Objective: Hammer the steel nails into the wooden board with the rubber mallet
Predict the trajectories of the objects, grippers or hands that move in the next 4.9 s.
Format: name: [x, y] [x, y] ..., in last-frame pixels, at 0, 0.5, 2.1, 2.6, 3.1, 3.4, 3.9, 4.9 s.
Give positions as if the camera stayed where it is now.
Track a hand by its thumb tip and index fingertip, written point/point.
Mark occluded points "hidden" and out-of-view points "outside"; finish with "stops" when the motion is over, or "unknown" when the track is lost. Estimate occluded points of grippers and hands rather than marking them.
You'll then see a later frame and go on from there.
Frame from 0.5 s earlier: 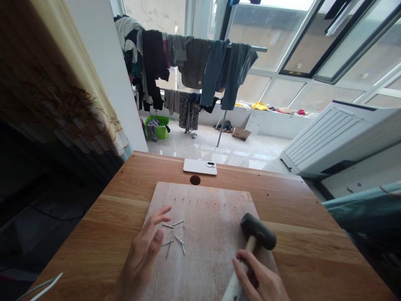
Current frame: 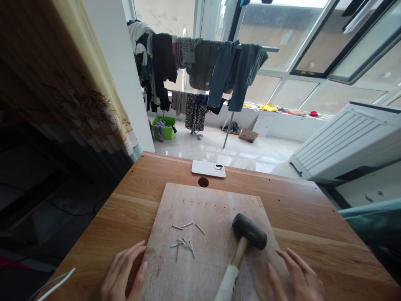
black rubber mallet: [246, 239] [246, 239] [246, 239] [258, 242] [269, 244] [275, 246] [276, 246] [281, 231]
pale wooden board: [211, 245] [186, 234] [222, 252] stops
steel nail: [177, 227] [177, 227] [177, 227] [207, 223] [234, 219] [248, 217] stops
left hand: [146, 264]/[147, 250] [123, 253]/[124, 239] [167, 241]/[170, 234] [177, 233]/[178, 242] [227, 223]/[229, 228] [246, 218]/[252, 220] [251, 217]/[256, 219] [252, 220]/[254, 222]

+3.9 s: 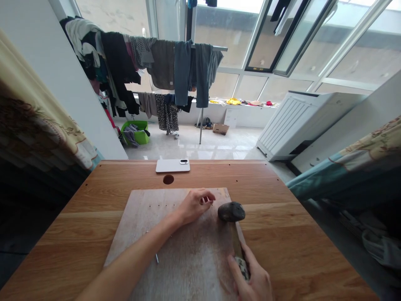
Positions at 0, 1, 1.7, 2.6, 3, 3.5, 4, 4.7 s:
black rubber mallet: [233, 222] [230, 208] [228, 209] stops
steel nail: [167, 234] [167, 234] [167, 234] [167, 234] [167, 234] [167, 234] [167, 234] [186, 215]
left hand: [210, 203]/[214, 203] [212, 206]/[214, 207] [214, 207]/[215, 208] [213, 206]/[215, 209] [213, 207]/[215, 208] [213, 207]/[214, 208] [171, 213]/[174, 212] [183, 216]/[188, 219]
right hand: [232, 252]/[233, 240] [233, 231]/[227, 221] [232, 240]/[225, 244] [229, 243]/[221, 250] [230, 243]/[221, 245] [229, 242]/[222, 247] [230, 238]/[226, 253] [228, 240]/[220, 239]

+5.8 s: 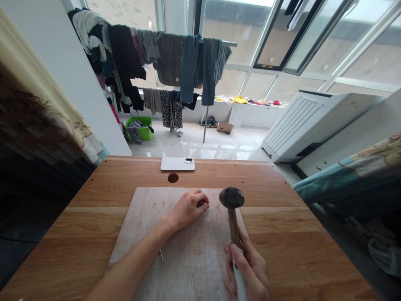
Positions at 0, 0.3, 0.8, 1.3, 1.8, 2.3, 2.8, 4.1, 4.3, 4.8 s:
black rubber mallet: [232, 211] [223, 212] [221, 214] [226, 212] [224, 214] [227, 213] [224, 213] [208, 213] stops
left hand: [207, 206]/[208, 207] [207, 205]/[209, 208] [206, 205]/[208, 208] [169, 228]/[172, 226] [163, 225]/[167, 230] [198, 204]/[203, 204] [198, 203]/[202, 204] [193, 206]/[202, 195] stops
right hand: [232, 244]/[225, 229] [227, 242]/[220, 227] [223, 243]/[218, 226] [229, 244]/[220, 230] [226, 244]/[219, 230] [228, 243]/[222, 229] [225, 244]/[223, 228] [212, 243]/[206, 226] [212, 244]/[207, 226] [211, 245]/[209, 227]

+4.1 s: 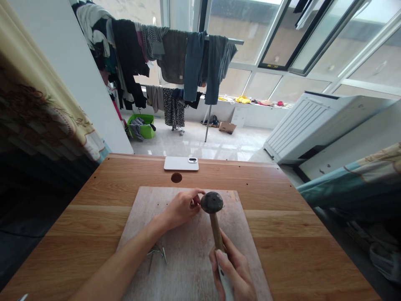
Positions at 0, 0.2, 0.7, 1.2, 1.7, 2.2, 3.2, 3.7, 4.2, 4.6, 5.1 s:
left hand: [197, 207]/[206, 196] [197, 207]/[206, 195] [198, 207]/[207, 195] [199, 207]/[207, 196] [152, 246]/[161, 245] [158, 254]/[162, 259] [191, 205]/[194, 210] stops

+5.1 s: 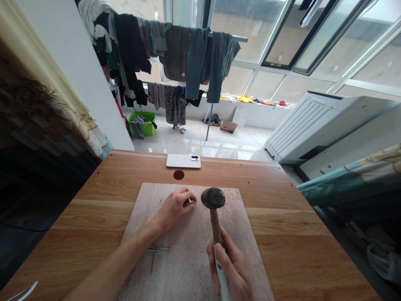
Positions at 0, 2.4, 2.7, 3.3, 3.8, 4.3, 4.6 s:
black rubber mallet: [214, 211] [227, 207] [230, 207] [229, 208] [230, 209] [217, 197] [216, 202]
steel nail: [194, 201] [185, 203] [185, 203] [185, 203] hidden hidden hidden
steel nail: hidden [162, 250] [167, 237] [174, 215] [179, 200] stops
right hand: [218, 242]/[209, 224] [229, 236]/[223, 231] [231, 238]/[224, 243] [230, 238]/[223, 230] [229, 236]/[223, 245] [220, 226]/[213, 213] [218, 230]/[212, 216]

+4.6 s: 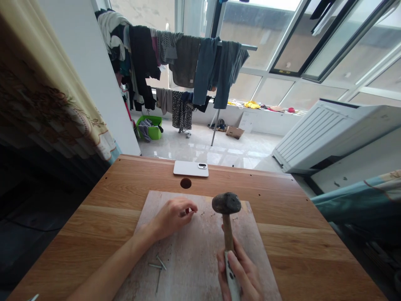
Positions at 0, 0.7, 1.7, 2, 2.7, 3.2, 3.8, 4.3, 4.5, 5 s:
black rubber mallet: [226, 216] [208, 221] [201, 223] [202, 223] [208, 221] stops
steel nail: hidden hidden hidden hidden hidden [175, 261] [181, 210] [181, 210] [183, 211] [186, 211]
left hand: [190, 212]/[195, 214] [190, 212]/[196, 208] [187, 212]/[195, 204] [187, 212]/[195, 202] [170, 229]/[176, 227] [167, 258]/[176, 264] [179, 210]/[186, 212] [180, 210]/[190, 206] [182, 212]/[192, 207] [185, 211]/[188, 214]
right hand: [231, 249]/[222, 231] [214, 257]/[207, 234] [208, 262]/[202, 236] [210, 261]/[202, 236] [215, 257]/[207, 234] [213, 258]/[206, 234] [213, 257]/[205, 234] [213, 258]/[206, 234] [213, 258]/[205, 234] [211, 255]/[203, 233]

